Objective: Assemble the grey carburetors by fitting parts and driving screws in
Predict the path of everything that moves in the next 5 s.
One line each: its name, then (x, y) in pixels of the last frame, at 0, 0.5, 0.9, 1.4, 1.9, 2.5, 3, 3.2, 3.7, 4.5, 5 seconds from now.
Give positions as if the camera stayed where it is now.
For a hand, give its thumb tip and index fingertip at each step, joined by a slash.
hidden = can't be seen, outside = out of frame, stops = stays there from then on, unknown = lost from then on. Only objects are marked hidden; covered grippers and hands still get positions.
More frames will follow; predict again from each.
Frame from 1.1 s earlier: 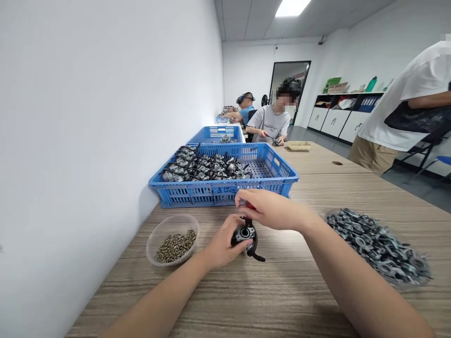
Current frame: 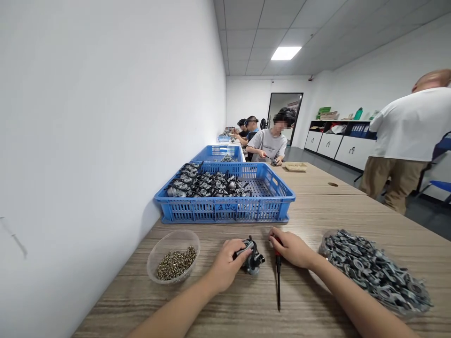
grey carburetor with black hose: (251, 256) (248, 253) (247, 256) (249, 255) (249, 254) (252, 253) (251, 255) (247, 258) (247, 262) (244, 249) (254, 263)
small grey metal plate: hidden hidden hidden hidden hidden (281, 240) (265, 247) (263, 254) (262, 256) (268, 260) (269, 256)
left hand: (251, 250)/(250, 256) (249, 251)/(247, 261) (248, 250)/(242, 267) (247, 250)/(244, 265) (247, 250)/(247, 261) (254, 275)/(248, 249) (253, 265)/(252, 243) (252, 268)/(248, 246) (254, 271)/(245, 248) (241, 242)/(236, 240) (258, 282)/(248, 245)
right hand: (270, 238)/(271, 242) (294, 216)/(293, 210) (328, 245)/(326, 232) (339, 246)/(331, 237) (335, 242)/(332, 242) (286, 242)/(289, 243) (268, 249)/(264, 245) (266, 259)/(266, 259) (263, 266)/(258, 255) (267, 279)/(272, 260) (269, 262)/(269, 257)

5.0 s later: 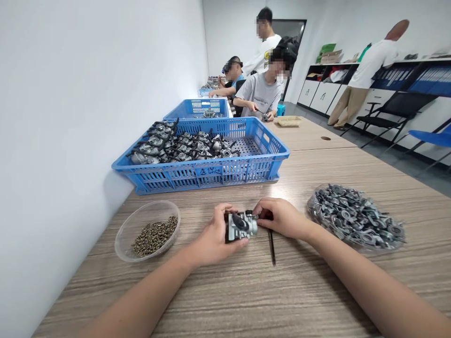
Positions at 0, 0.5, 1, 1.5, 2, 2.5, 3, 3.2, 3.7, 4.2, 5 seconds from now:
grey carburetor with black hose: (241, 225) (243, 230) (241, 227) (238, 227) (235, 223) (240, 235) (241, 235) (240, 236) (235, 242) (243, 254) (247, 262)
small grey metal plate: (256, 216) (258, 204) (254, 223) (255, 225) (256, 218) (249, 219) (246, 220) (246, 221) (245, 224) stops
left hand: (245, 242)/(234, 209) (248, 242)/(246, 217) (230, 230)/(245, 222) (225, 252)/(244, 218) (243, 235)/(229, 202) (252, 250)/(241, 219) (258, 255)/(243, 213) (259, 257)/(244, 215) (250, 251)/(234, 211) (171, 200)/(171, 208) (165, 244)/(159, 240)
right hand: (257, 220)/(257, 217) (259, 209)/(261, 205) (254, 230)/(253, 221) (252, 230)/(253, 226) (258, 224)/(251, 216) (250, 226)/(247, 214) (253, 226)/(247, 216) (253, 228)/(247, 219) (249, 230)/(246, 220) (247, 231)/(244, 222) (245, 231)/(243, 221)

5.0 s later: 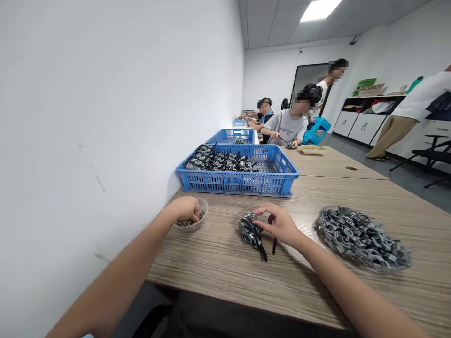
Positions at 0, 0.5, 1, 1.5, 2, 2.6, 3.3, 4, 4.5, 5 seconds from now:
left hand: (197, 224)/(194, 221) (188, 218)/(189, 217) (189, 224)/(192, 226) (191, 215)/(191, 218) (243, 200)/(243, 201) (239, 203)/(244, 201) (247, 219)/(252, 220) (250, 215)/(251, 214) stops
right hand: (253, 221)/(252, 215) (254, 221)/(253, 216) (254, 221)/(253, 216) (254, 221)/(253, 216) (254, 224)/(253, 214) (259, 221)/(258, 206) (251, 220)/(252, 216) (261, 207)/(260, 212) (260, 215)/(259, 213) (260, 217)/(262, 216)

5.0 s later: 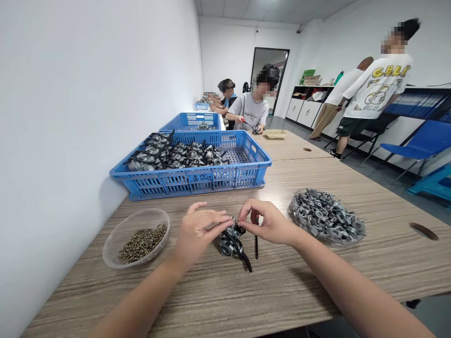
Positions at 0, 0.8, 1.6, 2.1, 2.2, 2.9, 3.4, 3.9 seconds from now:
left hand: (230, 222)/(230, 222) (230, 224)/(232, 225) (227, 218)/(227, 222) (224, 214)/(224, 217) (224, 213)/(223, 216) (226, 219)/(228, 222) (227, 222)/(230, 223) (224, 220)/(229, 217)
right hand: (240, 223)/(242, 220) (240, 222)/(247, 221) (241, 224)/(246, 225) (239, 221)/(238, 220) (238, 221)/(236, 220) (232, 229)/(232, 216) (227, 237)/(230, 221) (232, 225)/(229, 214)

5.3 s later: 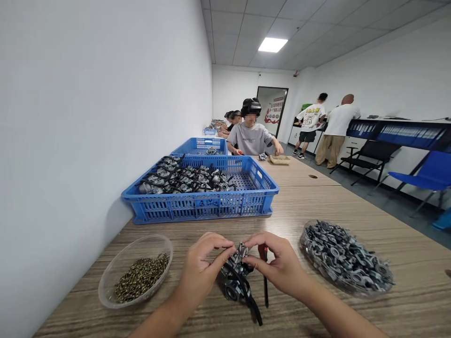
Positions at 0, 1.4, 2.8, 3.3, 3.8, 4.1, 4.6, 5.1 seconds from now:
left hand: (233, 247)/(234, 248) (234, 255)/(240, 256) (237, 256)/(236, 254) (248, 307)/(239, 255) (251, 304)/(240, 254) (253, 302)/(240, 255) (257, 301)/(240, 258) (256, 302)/(241, 253)
right hand: (243, 259)/(245, 249) (242, 260)/(243, 252) (242, 260)/(240, 253) (244, 256)/(243, 247) (246, 260)/(245, 248) (244, 260)/(243, 251) (244, 259)/(240, 253) (244, 265)/(240, 257)

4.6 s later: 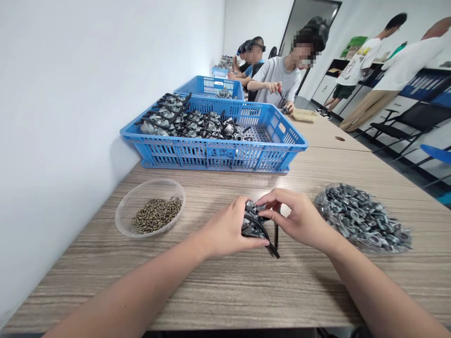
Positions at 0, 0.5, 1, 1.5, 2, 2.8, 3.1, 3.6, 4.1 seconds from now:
red-handled screwdriver: (276, 227) (276, 227) (276, 227) (276, 227) (276, 216) (289, 196) (293, 177) (281, 183) (282, 182)
left hand: (269, 246)/(254, 209) (269, 247)/(254, 205) (261, 221)/(255, 206) (259, 220)/(256, 209) (259, 218)/(255, 211) stops
right hand: (261, 211)/(257, 205) (260, 216)/(257, 209) (258, 216)/(257, 209) (257, 216)/(266, 213) (268, 195)/(276, 198) (289, 173)/(291, 172) (318, 145)/(317, 142) (288, 161)/(298, 157) (292, 158)/(300, 155)

